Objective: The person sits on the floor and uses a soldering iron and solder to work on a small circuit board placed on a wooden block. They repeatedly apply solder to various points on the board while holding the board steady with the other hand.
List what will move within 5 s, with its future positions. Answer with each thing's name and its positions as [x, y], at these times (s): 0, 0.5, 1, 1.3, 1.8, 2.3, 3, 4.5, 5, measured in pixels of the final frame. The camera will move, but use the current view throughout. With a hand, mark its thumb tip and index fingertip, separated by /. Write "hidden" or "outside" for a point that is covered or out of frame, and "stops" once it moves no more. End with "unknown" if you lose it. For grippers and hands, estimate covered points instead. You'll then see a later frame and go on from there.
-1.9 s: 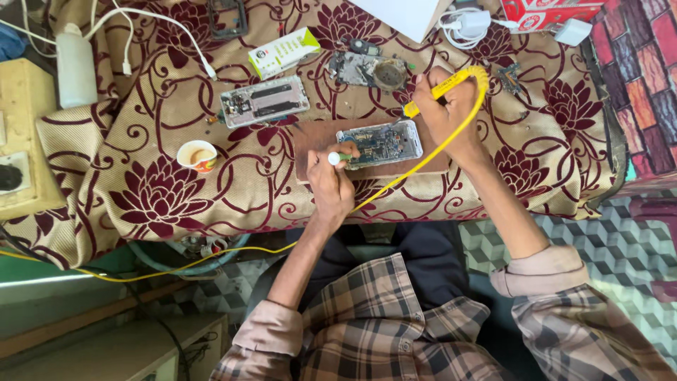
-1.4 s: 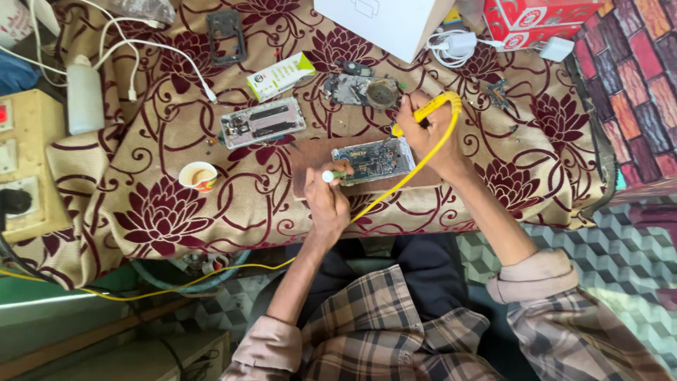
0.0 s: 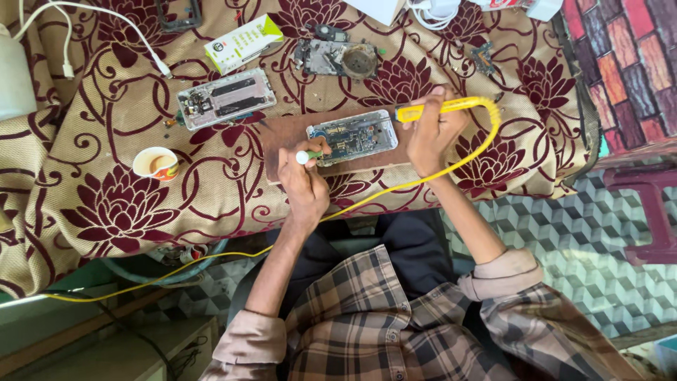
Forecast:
yellow soldering iron: [432, 109] [422, 107] [411, 94] [398, 72] [396, 74] [395, 79] [425, 100] [419, 141] [418, 141]
right hand: [433, 95]/[414, 109] [425, 85]/[411, 106] [412, 73]/[403, 95] [385, 66]/[397, 88] [383, 57]/[394, 91] [375, 63]/[384, 92] [433, 74]/[423, 96] [432, 140]/[420, 131] [431, 143]/[420, 133]

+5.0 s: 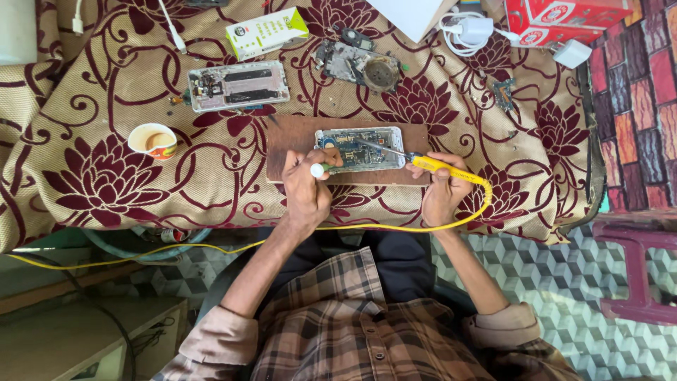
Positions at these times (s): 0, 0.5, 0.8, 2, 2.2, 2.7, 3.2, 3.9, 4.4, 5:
green and white screwdriver: [323, 168] [329, 173] [331, 174] [319, 169] [307, 151] [314, 160] [327, 146] [307, 143] stops
paper tea cup: [152, 142] [152, 142] [152, 142] [152, 142] [152, 142] [152, 142] [152, 142] [152, 142] [149, 150] [464, 366]
left hand: [317, 169]/[329, 161] [321, 178]/[332, 165] [322, 179]/[334, 167] [319, 177]/[332, 165] [313, 154]/[323, 147] [318, 159]/[327, 156] [316, 153]/[335, 140] [230, 138]/[200, 127] [185, 142]/[148, 140] [458, 360]/[461, 336]
right hand: [443, 169]/[432, 156] [440, 163]/[429, 158] [447, 161]/[431, 156] [440, 164]/[431, 167] [435, 162]/[426, 165] stops

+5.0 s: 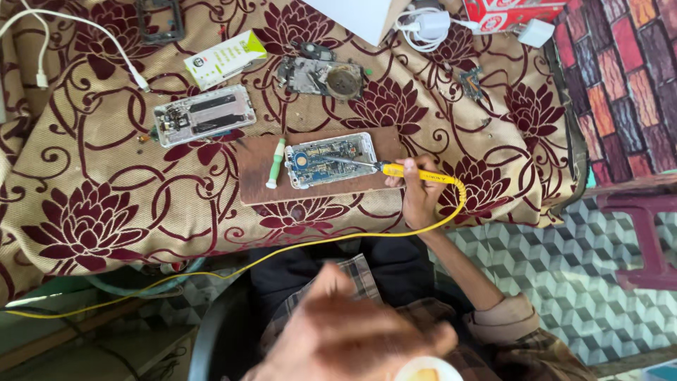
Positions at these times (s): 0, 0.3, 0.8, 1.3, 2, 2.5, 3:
paper tea cup: [427, 371] hidden hidden hidden hidden [78, 193] [97, 184]
left hand: [422, 366]/[424, 340] [331, 348]/[326, 336] [231, 367]/[223, 367] [224, 380]/outside [296, 349]/[274, 337] [116, 184]/[82, 182] [137, 187]/[67, 196]

